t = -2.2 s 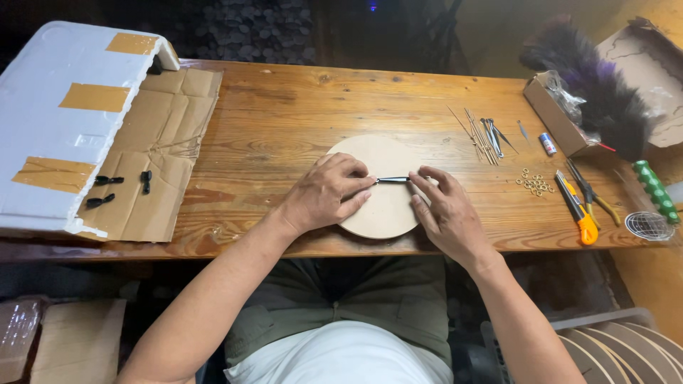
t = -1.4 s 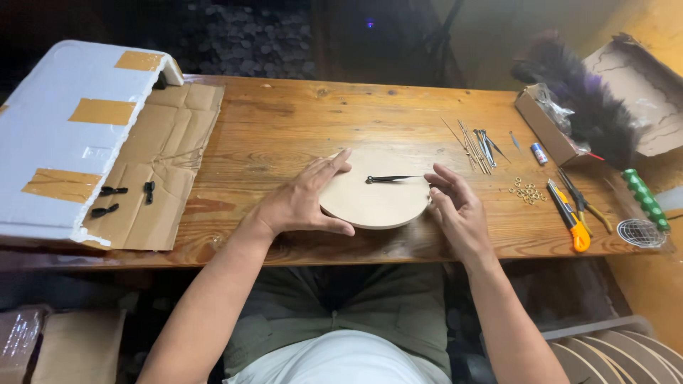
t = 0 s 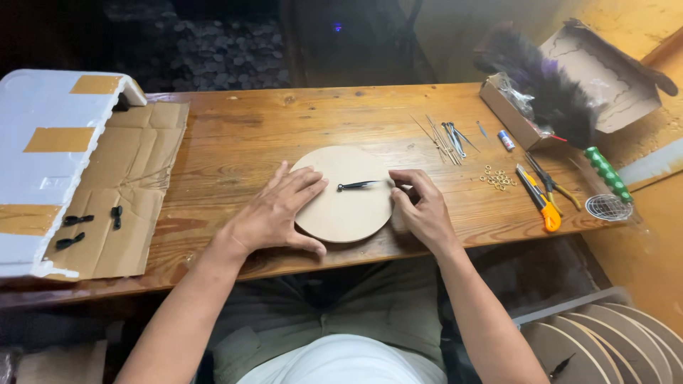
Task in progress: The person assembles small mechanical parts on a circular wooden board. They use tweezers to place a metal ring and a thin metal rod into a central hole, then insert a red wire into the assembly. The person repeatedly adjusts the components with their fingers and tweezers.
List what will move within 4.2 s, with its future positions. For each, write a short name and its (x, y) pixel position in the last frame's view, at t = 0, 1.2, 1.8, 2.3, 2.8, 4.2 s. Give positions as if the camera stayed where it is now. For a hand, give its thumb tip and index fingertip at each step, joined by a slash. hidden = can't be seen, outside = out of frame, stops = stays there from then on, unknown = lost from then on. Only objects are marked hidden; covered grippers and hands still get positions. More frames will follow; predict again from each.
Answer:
left hand: (324, 254)/(328, 183) (355, 194)/(350, 187) (348, 192)/(344, 187) (375, 195)/(366, 187) (377, 189)/(373, 186) (336, 192)/(339, 186)
right hand: (394, 189)/(390, 174) (386, 180)/(390, 180) (387, 185)/(390, 182) (387, 187)/(391, 184) (386, 187)/(388, 184) (388, 169)/(387, 169)

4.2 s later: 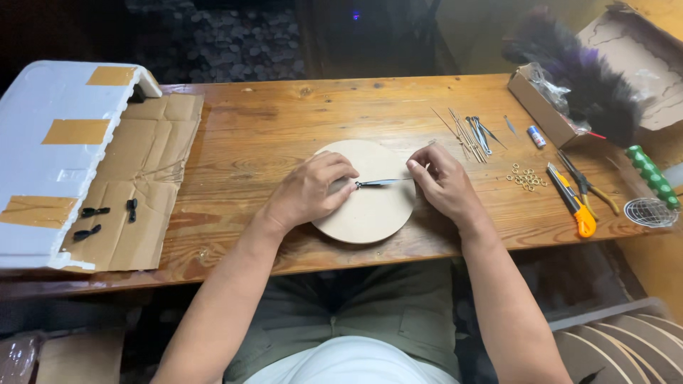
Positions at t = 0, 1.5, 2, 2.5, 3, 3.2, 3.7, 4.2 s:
left hand: (352, 189)/(356, 183) (348, 192)/(346, 193) (349, 192)/(349, 190) (347, 182)/(350, 175) (313, 143)/(293, 160) (304, 138)/(286, 152) (313, 146)/(299, 153) (315, 148)/(301, 154)
right hand: (408, 166)/(407, 165) (380, 199)/(363, 188) (389, 197)/(379, 178) (401, 174)/(400, 167) (532, 115)/(533, 113) (495, 129)/(498, 126) (459, 133)/(465, 132) (468, 131)/(472, 132)

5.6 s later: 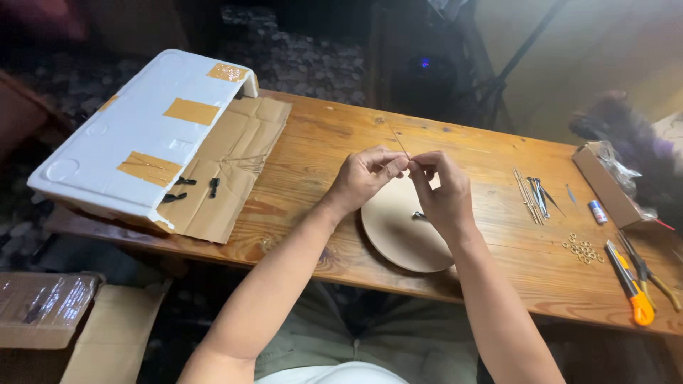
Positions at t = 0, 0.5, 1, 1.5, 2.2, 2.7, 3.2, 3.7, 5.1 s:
thin red clock second hand: (401, 145) (394, 155) (399, 155) (393, 153) (404, 193) (409, 173) (412, 170) (416, 167) (424, 171)
left hand: (404, 162)/(409, 156) (393, 148)/(394, 152) (362, 128)/(371, 135) (388, 146)/(389, 151) (405, 194)/(402, 206) (386, 150)/(399, 171) (388, 150)/(386, 162) (387, 151)/(384, 157) (397, 168)/(397, 168)
right hand: (411, 161)/(413, 163) (412, 176)/(412, 168) (415, 174)/(419, 168) (416, 175)/(418, 171) (409, 185)/(399, 178) (419, 179)/(417, 176) (420, 176)/(417, 172) (423, 171)/(422, 169) (497, 172)/(490, 164)

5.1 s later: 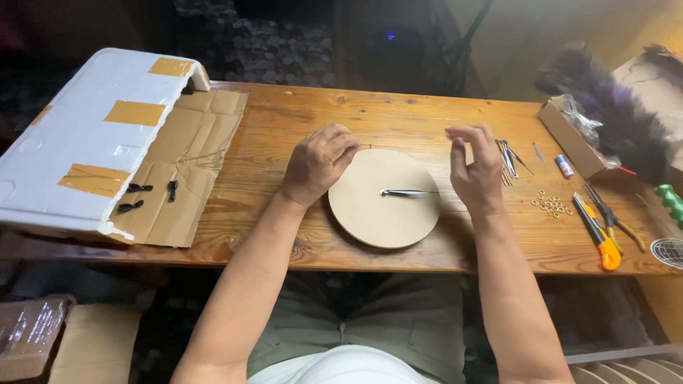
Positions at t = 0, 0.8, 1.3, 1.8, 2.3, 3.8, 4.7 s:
thin red clock second hand: (384, 147) (402, 173) (402, 175) (401, 182) (401, 186) (397, 190) (390, 192)
left hand: (357, 147)/(357, 146) (377, 168)/(373, 173) (379, 173)/(373, 176) (375, 183)/(374, 181) (376, 189)/(375, 186) (372, 195)/(370, 191) (373, 195)/(369, 190)
right hand: (457, 138)/(449, 131) (402, 174)/(399, 172) (401, 176)/(399, 173) (399, 183)/(398, 179) (398, 187)/(395, 185) (394, 190)/(391, 187) (398, 197)/(389, 195)

